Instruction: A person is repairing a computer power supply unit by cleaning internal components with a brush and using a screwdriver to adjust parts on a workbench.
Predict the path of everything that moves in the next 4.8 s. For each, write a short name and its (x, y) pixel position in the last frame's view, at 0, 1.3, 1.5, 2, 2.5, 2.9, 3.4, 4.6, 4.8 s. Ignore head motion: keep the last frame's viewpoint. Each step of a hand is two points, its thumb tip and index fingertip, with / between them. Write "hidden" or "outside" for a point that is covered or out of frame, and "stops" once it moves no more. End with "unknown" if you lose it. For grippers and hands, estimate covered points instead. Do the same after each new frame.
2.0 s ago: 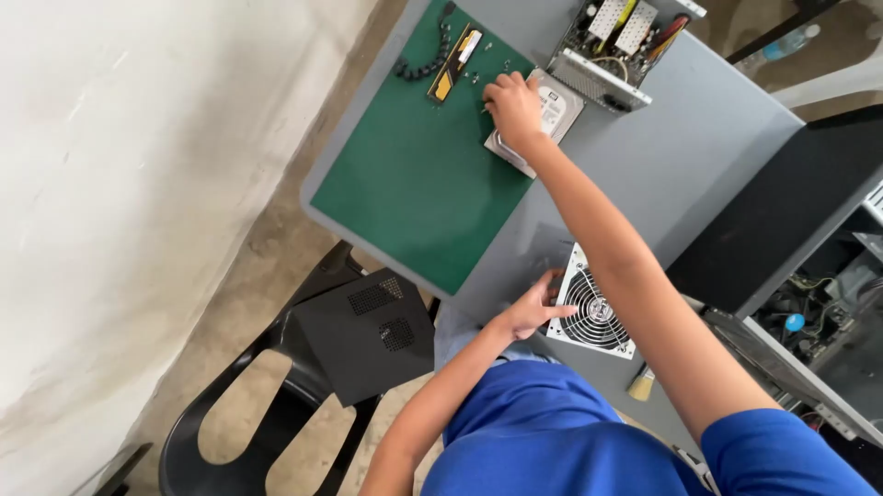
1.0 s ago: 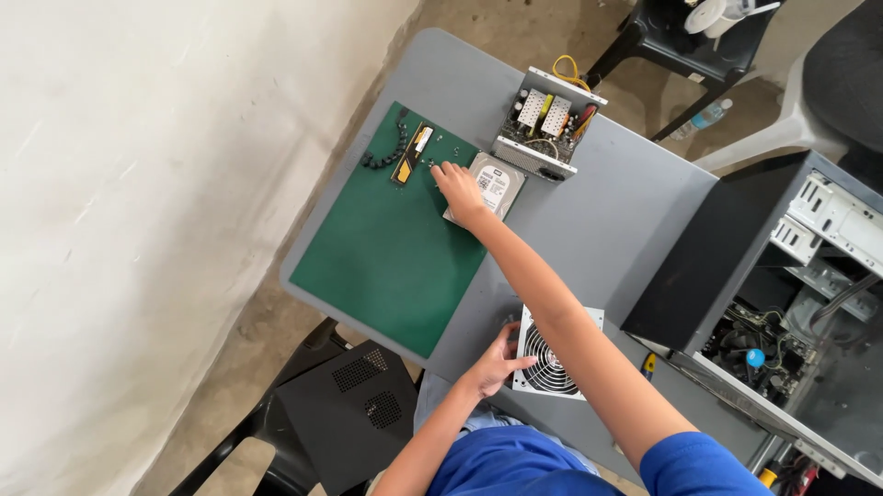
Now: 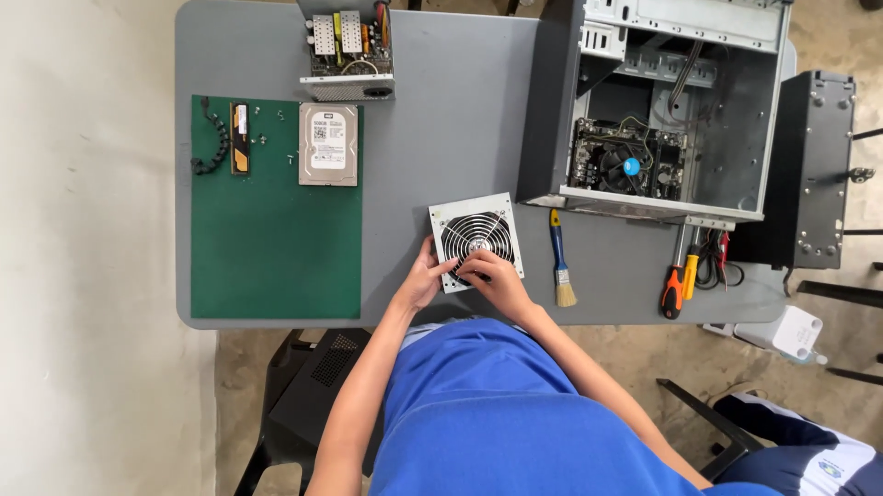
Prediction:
right hand: (462, 275)/(460, 273) (470, 262)/(467, 263) (460, 269)/(462, 271) (452, 281)/(460, 281) (453, 282)/(456, 281) (451, 281)/(455, 281) (456, 280)/(452, 274) (451, 286)/(447, 287) (451, 288)/(445, 287)

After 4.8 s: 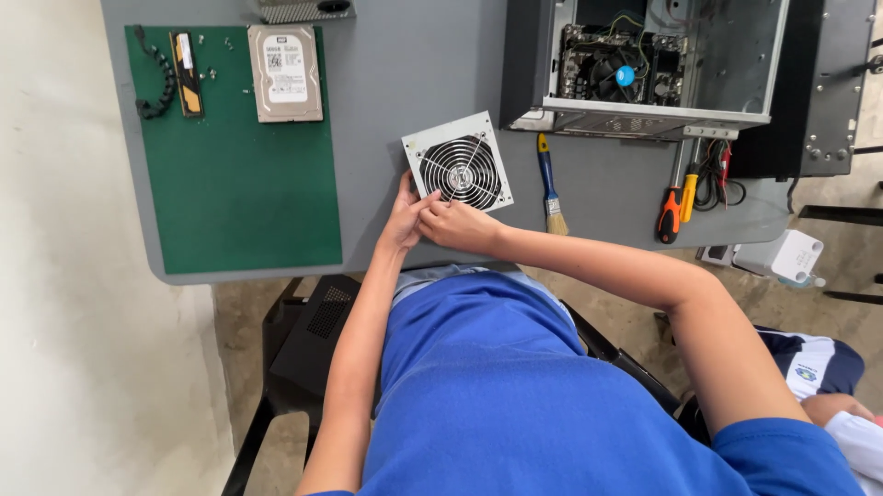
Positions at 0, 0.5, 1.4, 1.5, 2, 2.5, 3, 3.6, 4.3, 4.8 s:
right hand: (433, 223)/(427, 223) (437, 223)/(432, 225) (437, 221)/(429, 214) (437, 220)/(429, 211) (434, 220)/(427, 215) (436, 222)/(432, 218) (437, 216)/(427, 204) (438, 216)/(429, 204) (550, 182)/(546, 180) (680, 202)/(689, 202)

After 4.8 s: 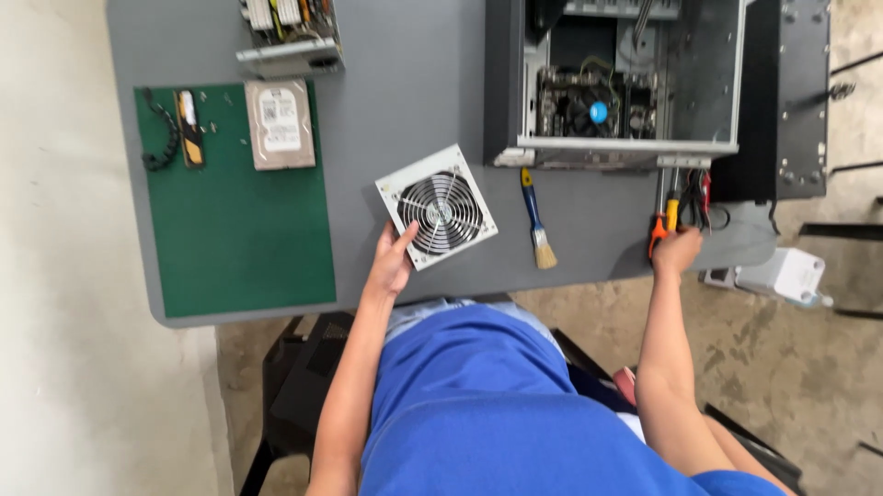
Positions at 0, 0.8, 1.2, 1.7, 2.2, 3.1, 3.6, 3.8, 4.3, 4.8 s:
power supply cover with fan grille: (437, 207) (449, 146) (452, 114) (443, 111) (436, 123) (444, 119) (423, 153) (425, 209) (441, 216) (443, 218)
yellow-handled screwdriver: (672, 209) (672, 218) (545, 198) (526, 212) (499, 239) (507, 235) (474, 263) (516, 274) (661, 222) (664, 216)
small silver screw: (419, 258) (435, 217) (445, 194) (440, 198) hidden hidden hidden (404, 262) (417, 263) (424, 266)
left hand: (414, 219)/(405, 206) (427, 173)/(414, 151) (440, 141)/(416, 124) (432, 143)/(413, 123) (431, 169)/(411, 150) (445, 172)/(428, 155) (421, 188)/(398, 171) (406, 218)/(392, 207) (422, 226)/(413, 215) (403, 223)/(414, 215)
right hand: (673, 228)/(682, 227) (696, 225)/(677, 217) (562, 200)/(547, 186) (543, 215)/(520, 200) (506, 247)/(512, 235) (505, 241)/(514, 239) (472, 250)/(470, 274) (516, 269)/(522, 289) (660, 233)/(667, 227) (652, 233)/(684, 216)

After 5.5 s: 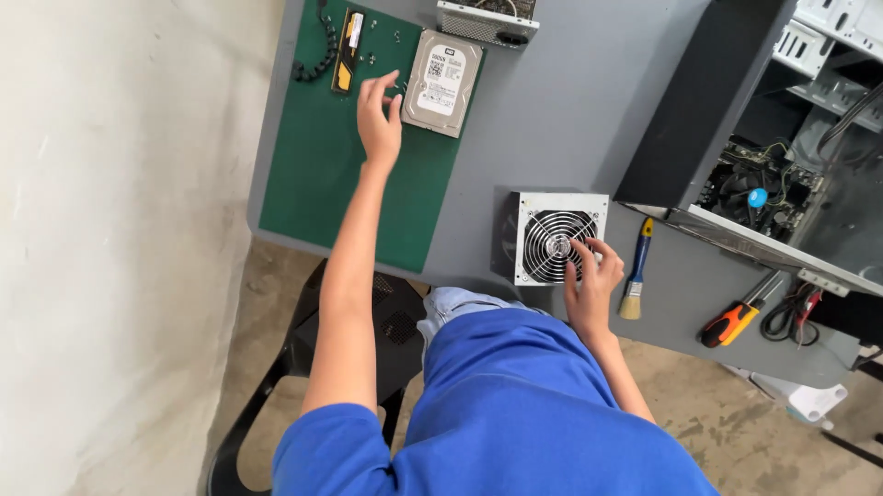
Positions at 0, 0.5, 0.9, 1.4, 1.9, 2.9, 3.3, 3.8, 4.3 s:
small silver screw: hidden (403, 70) (555, 252) (593, 249) hidden hidden hidden hidden hidden
left hand: (395, 94)/(398, 72) (394, 70)/(404, 71) (553, 255)/(547, 251) (545, 224)/(523, 207) (544, 219)/(531, 205) (546, 222)/(528, 208) (548, 223)/(535, 213) stops
right hand: (572, 262)/(571, 243) (586, 255)/(582, 239) (564, 261)/(564, 254) (595, 251)/(594, 250) (557, 257)/(561, 258) stops

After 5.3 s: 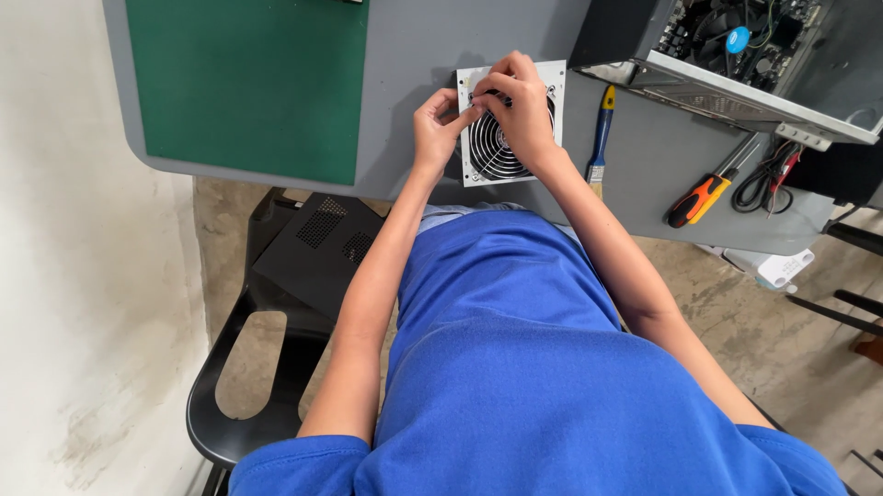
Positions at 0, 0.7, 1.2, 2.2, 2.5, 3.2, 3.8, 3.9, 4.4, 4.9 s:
small silver screw: (473, 96) hidden hidden hidden hidden hidden (487, 82) (488, 81) (470, 98) hidden
right hand: (479, 92)/(476, 96) (486, 98)/(477, 104) (495, 97)/(483, 107) (485, 98)/(480, 112) (481, 97)/(478, 103) (478, 95)/(482, 102) (496, 79)/(491, 81) (499, 78)/(492, 80) (482, 88)/(477, 96) (492, 101)/(480, 104)

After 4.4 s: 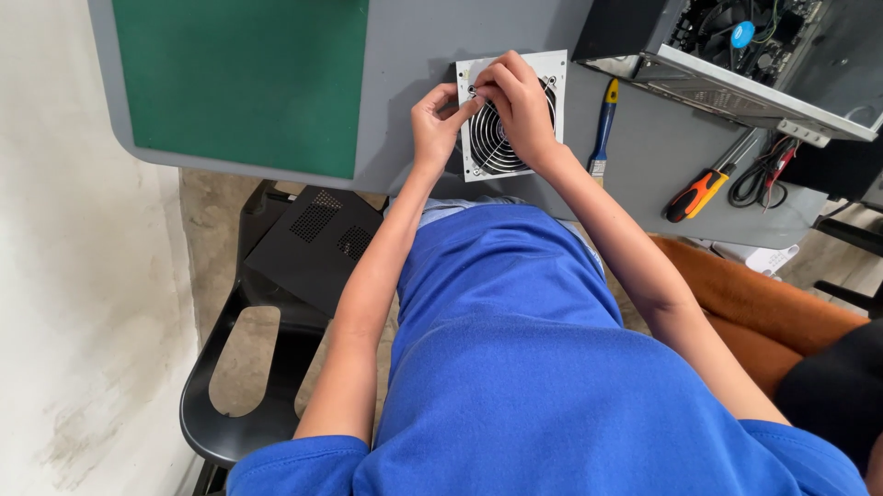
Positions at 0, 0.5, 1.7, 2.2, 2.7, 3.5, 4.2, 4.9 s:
yellow-handled screwdriver: (713, 187) (713, 187) (713, 187) (713, 187) (728, 173) (713, 207) (539, 152) (546, 126)
left hand: (481, 98)/(475, 95) (478, 101)/(470, 98) (469, 114)/(472, 99) (468, 106)/(467, 99) (482, 100)/(468, 91) (477, 106)/(463, 92) (483, 107)/(469, 99) (492, 105)/(477, 97)
right hand: (486, 79)/(481, 88) (493, 93)/(481, 96) (487, 95)/(476, 98) (488, 105)/(476, 87) (683, 174)/(719, 180) (690, 224)/(686, 218) (503, 154)/(507, 128) (531, 133)/(533, 117)

